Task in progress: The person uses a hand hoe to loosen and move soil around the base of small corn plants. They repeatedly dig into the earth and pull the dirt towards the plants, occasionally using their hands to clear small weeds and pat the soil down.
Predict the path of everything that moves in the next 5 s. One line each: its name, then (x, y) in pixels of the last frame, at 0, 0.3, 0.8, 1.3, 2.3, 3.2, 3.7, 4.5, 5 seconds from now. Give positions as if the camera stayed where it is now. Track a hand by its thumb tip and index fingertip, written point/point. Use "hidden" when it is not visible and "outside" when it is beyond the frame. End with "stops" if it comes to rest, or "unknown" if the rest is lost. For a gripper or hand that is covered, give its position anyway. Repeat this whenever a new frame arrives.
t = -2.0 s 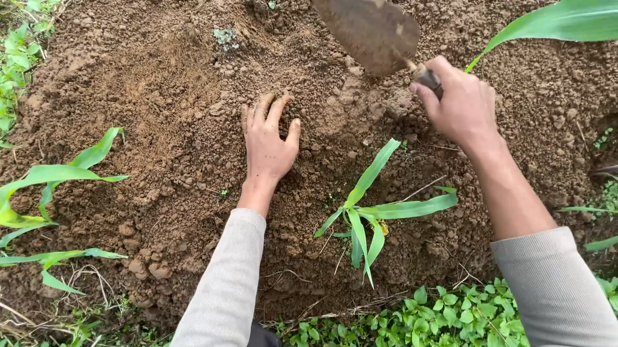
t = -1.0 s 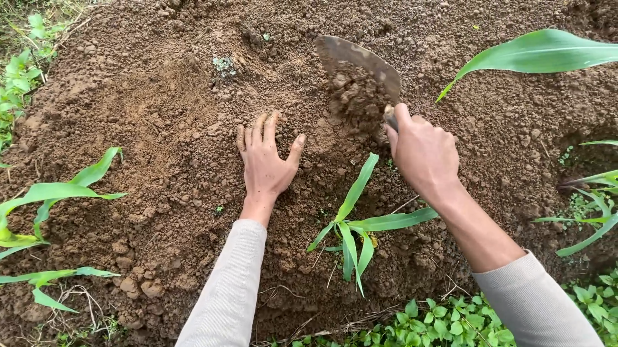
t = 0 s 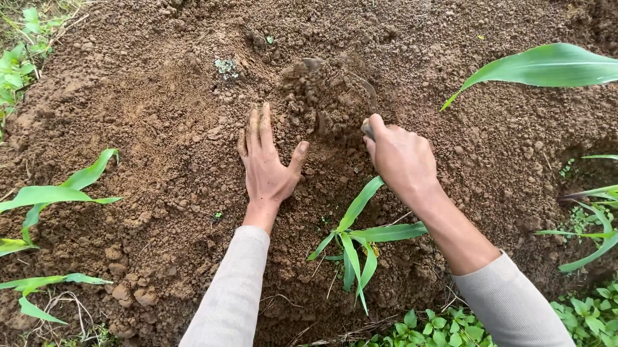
metal hand trowel: (351, 89) (350, 66) (385, 69) (341, 94) (382, 96) (381, 97) (382, 99) (381, 94) (375, 92)
left hand: (310, 139)/(269, 104) (309, 141)/(269, 104) (317, 145)/(279, 107) (296, 128)/(260, 99) (347, 219)/(357, 208) (334, 260)/(340, 220) (338, 244)/(348, 228) (329, 228)/(347, 223) (337, 242)/(347, 214)
right hand: (366, 144)/(372, 135) (375, 117)/(382, 109) (388, 116)/(397, 109) (364, 156)/(371, 151) (398, 132)/(411, 137) (397, 131)/(413, 134) (398, 131)/(412, 137) (397, 131)/(410, 138) (393, 136)/(404, 131)

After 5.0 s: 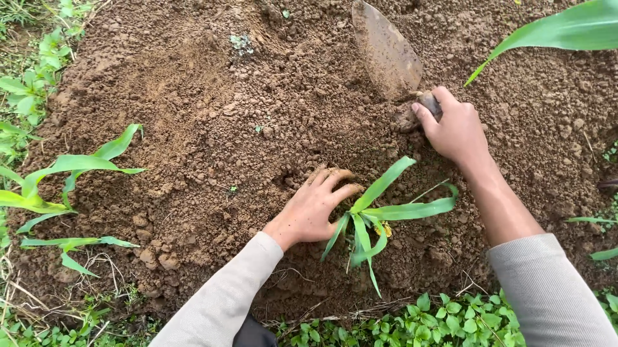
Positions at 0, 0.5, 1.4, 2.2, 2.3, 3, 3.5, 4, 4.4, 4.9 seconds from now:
metal hand trowel: (394, 64) (411, 4) (344, 58) (350, 66) (347, 67) (419, 64) (422, 70) (424, 73) (422, 73) (483, 67)
left hand: (347, 217)/(359, 190) (326, 145)/(296, 100) (319, 132)/(283, 91) (320, 134)/(283, 89) (318, 131)/(277, 89) (379, 140)/(371, 107) (377, 189)/(385, 178) (329, 226)/(339, 190) (350, 212)/(363, 180) (388, 204)/(407, 196)
right hand: (411, 111)/(424, 106) (426, 57)/(440, 55) (367, 115)/(383, 111) (359, 115)/(372, 113) (362, 121)/(374, 118) (427, 108)/(441, 111) (435, 105)/(443, 117) (436, 103)/(445, 114) (435, 104)/(441, 111) (494, 88)/(510, 88)

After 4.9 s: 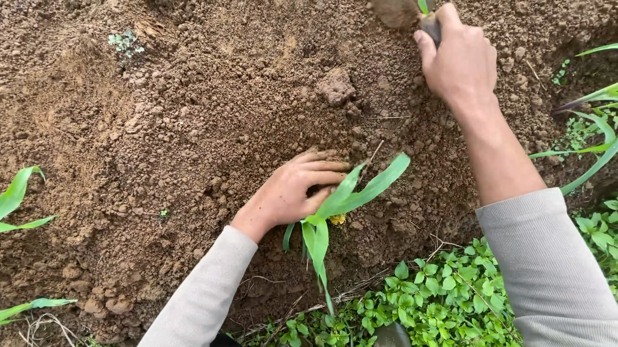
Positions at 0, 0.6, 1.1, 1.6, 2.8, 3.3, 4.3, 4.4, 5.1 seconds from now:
metal hand trowel: (403, 12) (366, 43) (398, 28) (396, 28) (395, 32) (393, 33) (394, 34) (394, 31) (367, 8)
left hand: (332, 190)/(350, 176) (306, 129)/(296, 85) (331, 148)/(338, 104) (357, 216)/(381, 164) (347, 157)/(326, 155) (360, 194)/(364, 144) (327, 191)/(349, 170) (309, 196)/(331, 174) (276, 166)/(253, 122)
right hand: (419, 34)/(436, 30) (386, 112)/(398, 104) (413, 65)/(421, 64) (410, 64)/(421, 66) (412, 62)/(427, 72) (411, 62)/(427, 72) (412, 61)/(429, 73) (413, 61)/(427, 74) (384, 28)/(401, 24)

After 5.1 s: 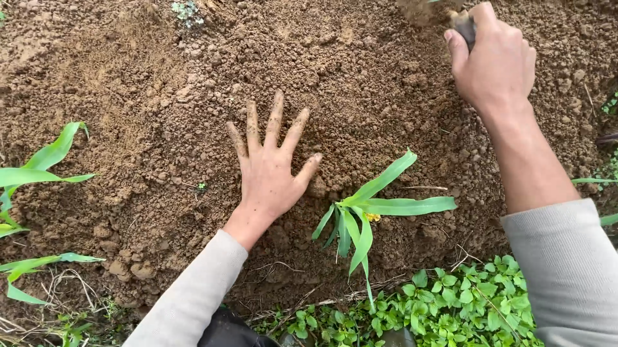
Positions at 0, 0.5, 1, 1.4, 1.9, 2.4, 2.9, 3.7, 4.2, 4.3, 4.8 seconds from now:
metal hand trowel: (436, 10) (382, 26) (410, 60) (405, 102) (405, 109) (391, 105) (391, 105) (437, 85) (451, 79) stops
left hand: (323, 154)/(308, 107) (314, 151)/(302, 105) (314, 153)/(286, 100) (313, 142)/(288, 101) (315, 146)/(286, 96) (312, 149)/(288, 97) (310, 153)/(289, 93) (321, 169)/(324, 116) (387, 193)/(394, 183) (393, 204)/(391, 197) (320, 207)/(338, 162)
right hand: (450, 32)/(469, 30) (401, 82)/(414, 80) (436, 113)/(449, 109) (437, 169)/(446, 162) (437, 165)/(447, 158) (420, 164)/(426, 158) (425, 159)/(432, 155) (473, 140)/(483, 135) (463, 137)/(477, 127) stops

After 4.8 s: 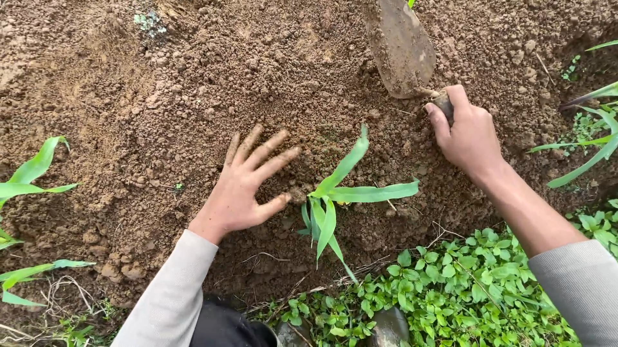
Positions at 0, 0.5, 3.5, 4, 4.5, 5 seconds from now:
metal hand trowel: (407, 58) (406, 57) (506, 193) outside outside outside
left hand: (288, 195)/(300, 151) (293, 226)/(295, 211) (379, 130)/(375, 113) (604, 294)/(569, 295) outside outside
right hand: (425, 112)/(437, 107) (428, 108)/(438, 108) (549, 266)/(552, 269) unknown

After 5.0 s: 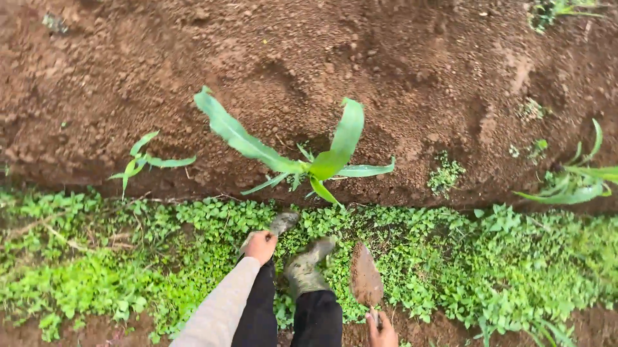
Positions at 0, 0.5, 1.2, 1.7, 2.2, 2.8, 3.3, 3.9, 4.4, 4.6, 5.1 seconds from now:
metal hand trowel: (367, 282) (343, 217) (310, 153) (318, 142) (338, 186) (315, 151) (309, 154) (309, 150) (308, 142) stops
small clump of weeds: hidden hidden (296, 178) (296, 178) (296, 178) (296, 178) (296, 178) (296, 178) (299, 176) (300, 177) (306, 189)
left hand: (274, 236)/(275, 237) (272, 207)/(270, 203) (291, 181)/(291, 171) (300, 176)/(306, 167) (290, 175)/(303, 163) (289, 172)/(293, 164) (285, 195)/(285, 185) (292, 188)/(290, 164) (293, 177)/(300, 170) (296, 179)/(295, 173) (302, 185)/(305, 179)
right hand: (367, 314)/(372, 316) (364, 236)/(368, 232) (331, 167)/(332, 160) (339, 161)/(340, 153) (359, 203)/(358, 194) (337, 173)/(335, 162) (334, 169)/(335, 162) (335, 167)/(337, 159) (336, 160)/(335, 153) stops

